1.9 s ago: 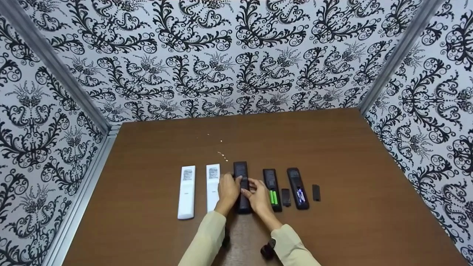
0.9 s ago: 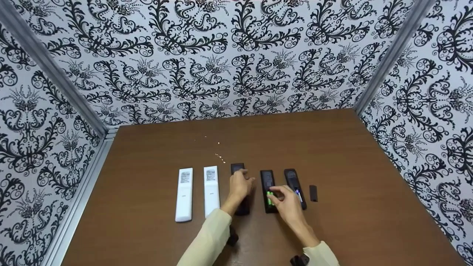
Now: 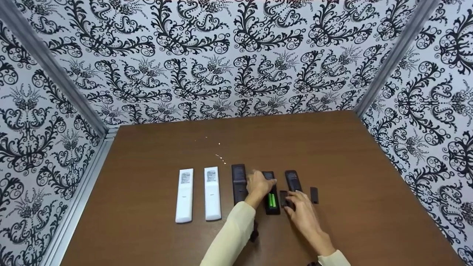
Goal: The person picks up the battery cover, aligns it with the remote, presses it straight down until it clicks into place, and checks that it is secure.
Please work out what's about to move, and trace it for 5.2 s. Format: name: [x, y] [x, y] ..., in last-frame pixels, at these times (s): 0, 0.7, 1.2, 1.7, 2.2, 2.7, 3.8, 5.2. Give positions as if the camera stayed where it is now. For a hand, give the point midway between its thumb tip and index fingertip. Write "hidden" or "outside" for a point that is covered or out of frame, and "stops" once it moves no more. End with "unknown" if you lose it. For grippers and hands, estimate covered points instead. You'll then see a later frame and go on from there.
black battery cover with tab: [284, 199] [283, 200] [286, 196] [285, 197] [284, 198] [280, 196] [269, 198] [269, 198]
left hand: [267, 177] [269, 181] [273, 185] [264, 180] stops
right hand: [287, 205] [288, 212] [286, 206] [289, 198] [288, 193] [281, 191] [271, 191] [272, 189]

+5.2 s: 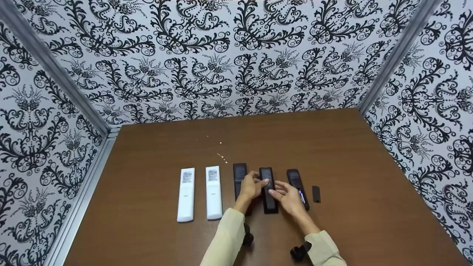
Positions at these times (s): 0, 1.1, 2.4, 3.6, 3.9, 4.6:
left hand: [266, 179] [266, 180] [264, 186] [297, 181] stops
right hand: [274, 188] [273, 188] [278, 193] [323, 199] [318, 203] [318, 203]

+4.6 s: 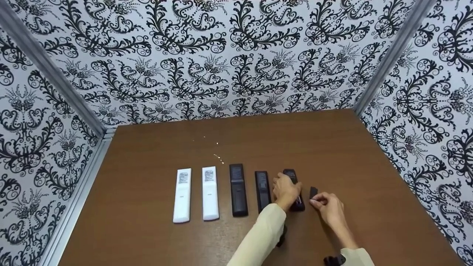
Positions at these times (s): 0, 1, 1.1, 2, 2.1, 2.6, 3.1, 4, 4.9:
small black battery cover: [313, 194] [313, 194] [313, 196] [305, 190] [303, 190] [298, 193] [296, 194] stops
right hand: [314, 203] [315, 199] [315, 198] [305, 187] [303, 186] [299, 188] stops

